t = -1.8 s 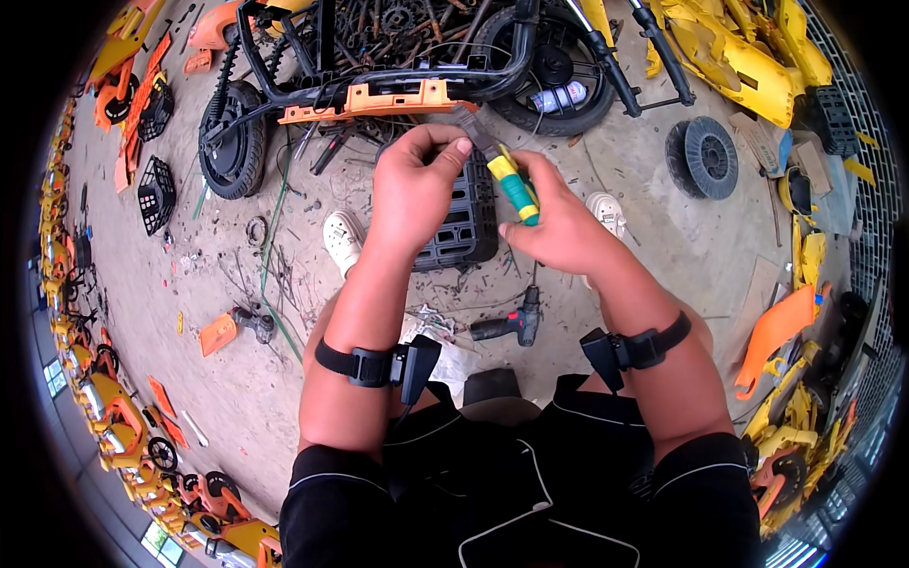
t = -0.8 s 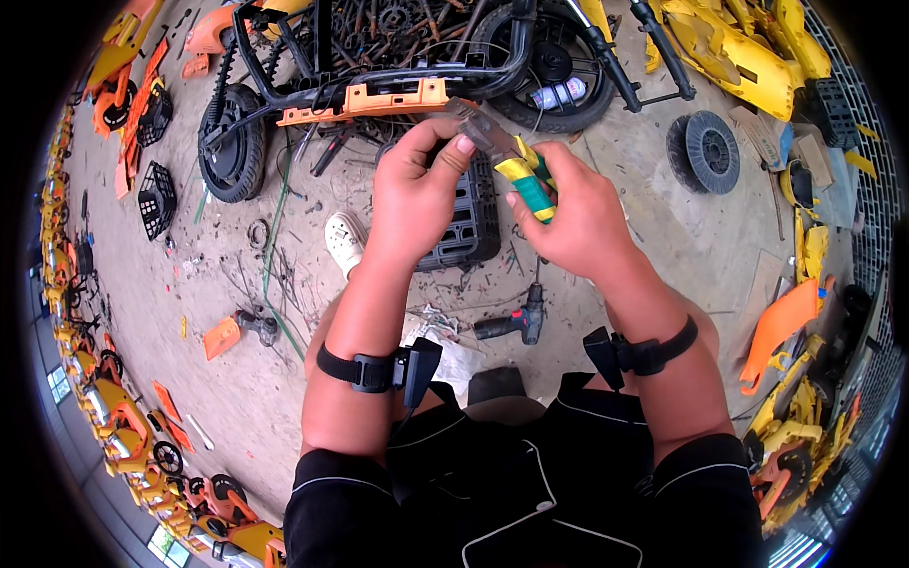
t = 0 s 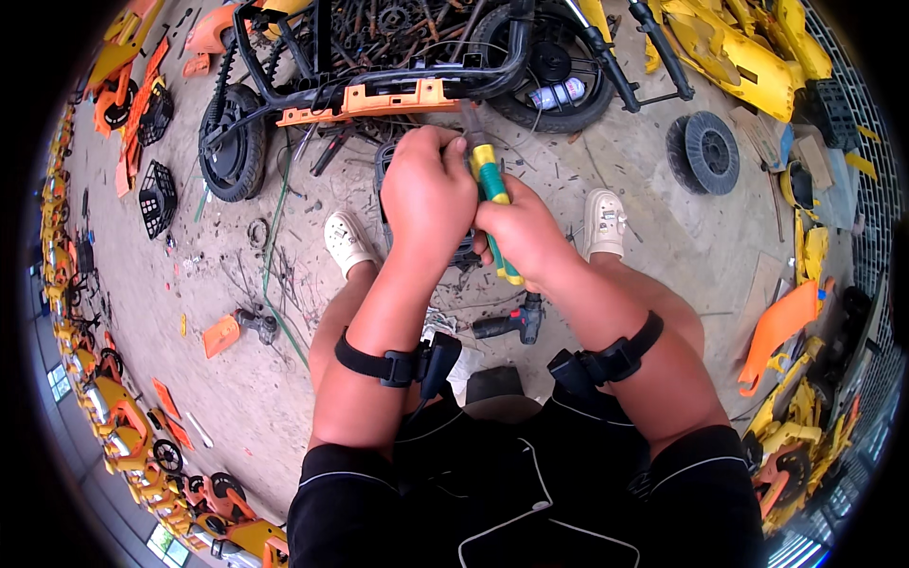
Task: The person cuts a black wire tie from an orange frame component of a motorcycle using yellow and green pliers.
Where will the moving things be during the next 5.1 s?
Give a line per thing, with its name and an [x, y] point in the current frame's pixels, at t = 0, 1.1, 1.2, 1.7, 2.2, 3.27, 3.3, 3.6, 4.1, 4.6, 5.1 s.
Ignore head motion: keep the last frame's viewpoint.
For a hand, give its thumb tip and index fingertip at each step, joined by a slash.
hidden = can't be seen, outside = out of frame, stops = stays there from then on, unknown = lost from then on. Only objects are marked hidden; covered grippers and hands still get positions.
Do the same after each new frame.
yellow and green pliers: [487, 173] [499, 186] [500, 187] [499, 188] [499, 184] [489, 176] [489, 177] [490, 179] [491, 184] [500, 185] [504, 173]
short black wire piece: hidden [460, 149] [461, 151] [441, 160] [434, 160] [418, 145] [418, 145] [421, 147] [428, 155] [434, 157] [432, 150]
left hand: [454, 144]/[452, 147] [477, 143]/[475, 147] [479, 147]/[477, 148] [461, 161]/[458, 167] [455, 158]/[450, 162] [438, 136]/[439, 138] [438, 137]/[438, 139] [440, 141]/[440, 142] [446, 149]/[444, 154] [453, 153]/[450, 158] [456, 144]/[457, 147]
right hand: [473, 211]/[470, 203] [495, 230]/[485, 203] [498, 233]/[490, 202] [514, 234]/[508, 176] [510, 225]/[505, 186] [501, 226]/[481, 187] [501, 227]/[481, 186] [506, 227]/[483, 184] [511, 229]/[490, 184] [517, 227]/[502, 180] [506, 213]/[502, 189]

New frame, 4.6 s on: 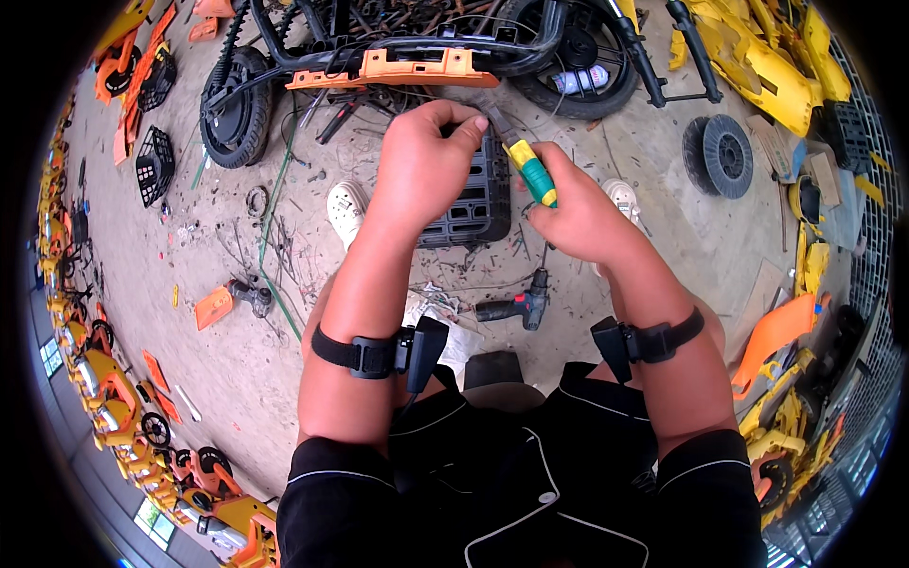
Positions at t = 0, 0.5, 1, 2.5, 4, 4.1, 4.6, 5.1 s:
yellow and green pliers: [525, 160] [532, 148] [561, 145] [527, 165] [523, 166] [521, 166] [523, 166] [536, 149]
short black wire piece: [459, 125] [459, 117] [460, 123] [476, 133] [472, 119] [471, 120] [475, 129] [482, 121]
right hand: [540, 206]/[527, 156] [532, 190]/[528, 165] [537, 167]/[539, 149] [541, 210]/[529, 152] [526, 206]/[509, 167] [525, 209]/[508, 168] [532, 212]/[515, 162] [525, 187]/[529, 155]

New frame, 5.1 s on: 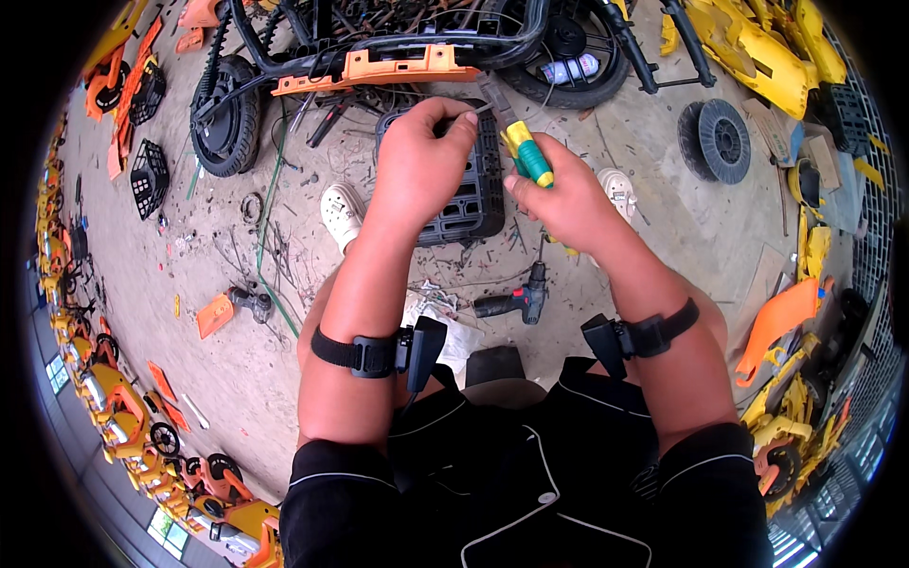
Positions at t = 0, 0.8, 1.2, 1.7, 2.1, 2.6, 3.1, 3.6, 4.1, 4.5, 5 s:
yellow and green pliers: [521, 142] [537, 139] [565, 136] [531, 134] [547, 133] [578, 131] [558, 128] [516, 149] [504, 146] [512, 147] [512, 144]
short black wire piece: [463, 116] [472, 125] [436, 115] [469, 110] [472, 104] [480, 116] [475, 116] [485, 102] [457, 107] [465, 110] [468, 107]
left hand: [472, 119]/[468, 119] [481, 127]/[474, 133] [459, 105]/[453, 112] [492, 115]/[491, 118] [487, 115]/[493, 116] [506, 109]/[498, 101] [461, 90]/[484, 108] [478, 93]/[483, 101] [467, 100]/[465, 107] [477, 110]/[474, 110] [474, 105]/[476, 106]
right hand: [511, 182]/[515, 148] [523, 167]/[539, 142] [545, 164]/[550, 141] [539, 175]/[540, 126] [534, 172]/[528, 124] [559, 160]/[564, 124] [548, 178]/[572, 94] [514, 206]/[521, 122] [497, 198]/[505, 124] [504, 192]/[504, 140] [508, 199]/[501, 147]

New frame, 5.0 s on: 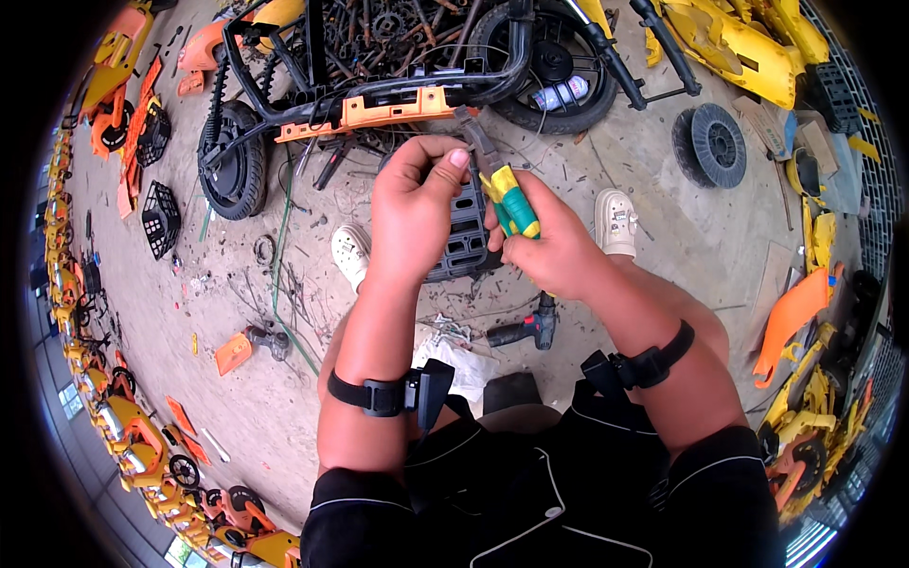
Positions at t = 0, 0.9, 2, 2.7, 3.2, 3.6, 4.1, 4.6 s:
short black wire piece: [457, 156] [458, 158] [472, 132] [463, 142] [457, 144] [458, 145] [466, 142] [467, 147]
left hand: [462, 154]/[465, 154] [447, 153]/[449, 156] [465, 134]/[466, 142] [464, 147]/[465, 150] stops
right hand: [504, 239]/[494, 190] [479, 241]/[473, 197] [515, 238]/[486, 185] [512, 243]/[489, 176] [517, 239]/[494, 176] [498, 230]/[492, 203] [504, 226]/[502, 212] [504, 238]/[485, 213]

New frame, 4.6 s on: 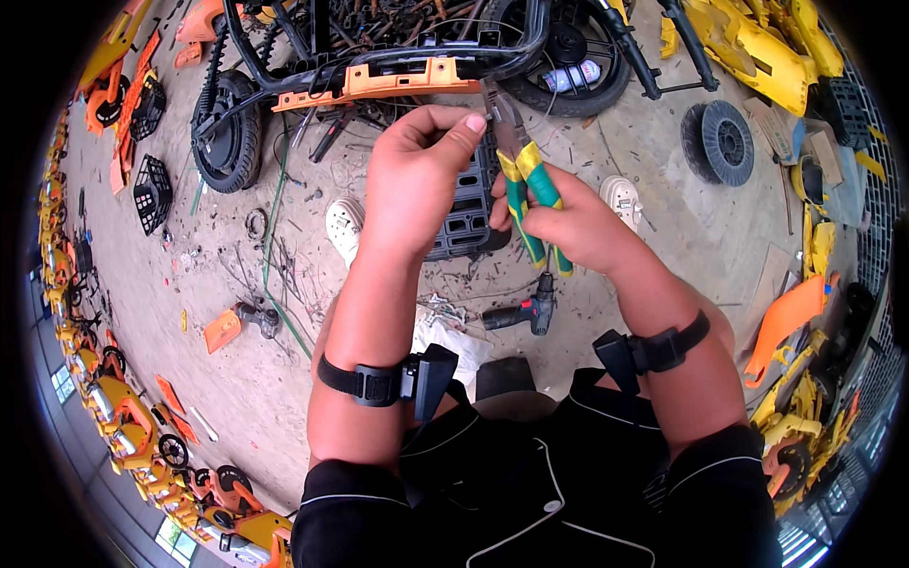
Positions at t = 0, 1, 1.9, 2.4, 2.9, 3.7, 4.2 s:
left hand: [478, 119]/[478, 126] [492, 123]/[486, 131] [486, 129]/[484, 123] [473, 133]/[476, 127] [466, 131]/[476, 127] [482, 135]/[465, 100] [479, 135]/[457, 98]
right hand: [518, 217]/[498, 189] [534, 221]/[507, 176] [538, 208]/[521, 167] [533, 197]/[526, 177] [527, 215]/[506, 187] [531, 217]/[510, 175] [534, 213]/[514, 171]

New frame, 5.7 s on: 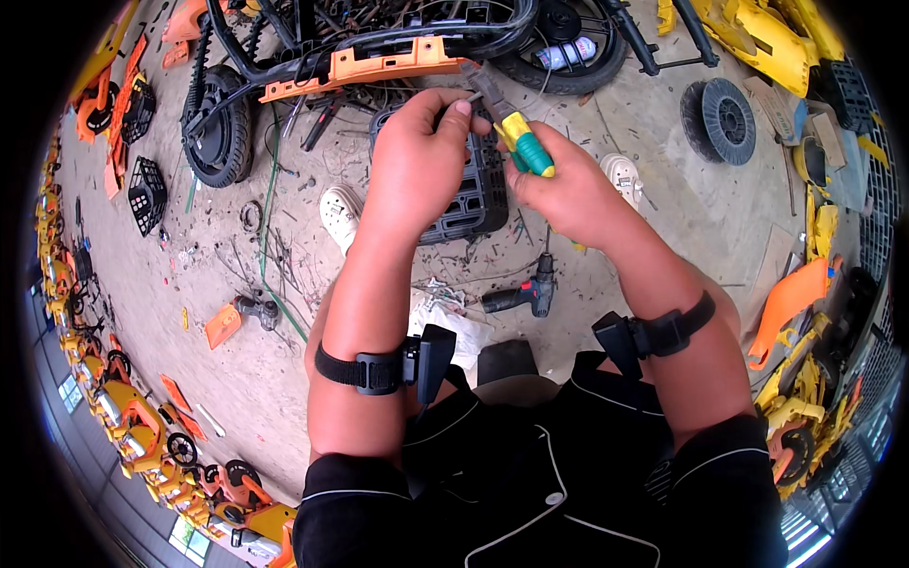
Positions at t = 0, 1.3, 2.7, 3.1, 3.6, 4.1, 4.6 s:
yellow and green pliers: [517, 135] [511, 149] [507, 146] [506, 143] [505, 142] [497, 137] [495, 143]
short black wire piece: [473, 98] [466, 101] [466, 109] [464, 107] [462, 106] [451, 102] [447, 104]
left hand: [465, 107]/[470, 100] [457, 111]/[472, 104] [463, 116]/[473, 123] [461, 115]/[471, 118] [458, 112]/[467, 114] [447, 108]/[457, 111] [442, 110]/[453, 112]
right hand: [515, 178]/[508, 148] [517, 192]/[490, 160] [522, 196]/[506, 147] [500, 189]/[505, 148] [499, 179]/[510, 153] [495, 192]/[493, 151] [518, 202]/[499, 166]

